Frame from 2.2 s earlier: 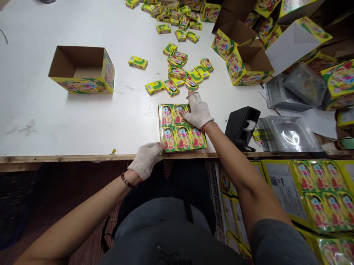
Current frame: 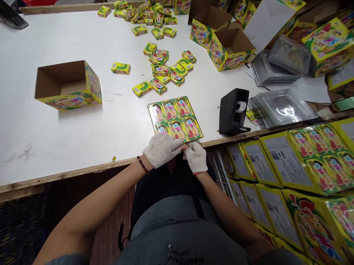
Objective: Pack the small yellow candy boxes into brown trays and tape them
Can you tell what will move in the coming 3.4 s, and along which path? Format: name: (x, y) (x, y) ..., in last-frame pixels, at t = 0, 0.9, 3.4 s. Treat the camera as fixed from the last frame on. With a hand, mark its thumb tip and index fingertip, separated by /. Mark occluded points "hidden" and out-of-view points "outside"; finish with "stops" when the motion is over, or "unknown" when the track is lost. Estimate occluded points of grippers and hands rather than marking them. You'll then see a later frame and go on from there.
tray filled with yellow candy boxes: (175, 121) (175, 118) (174, 104)
left hand: (181, 148)/(177, 146) (153, 113)/(154, 109) (168, 127)/(177, 122)
right hand: (183, 144)/(185, 151) (190, 114)/(198, 115) (243, 134)/(243, 137)

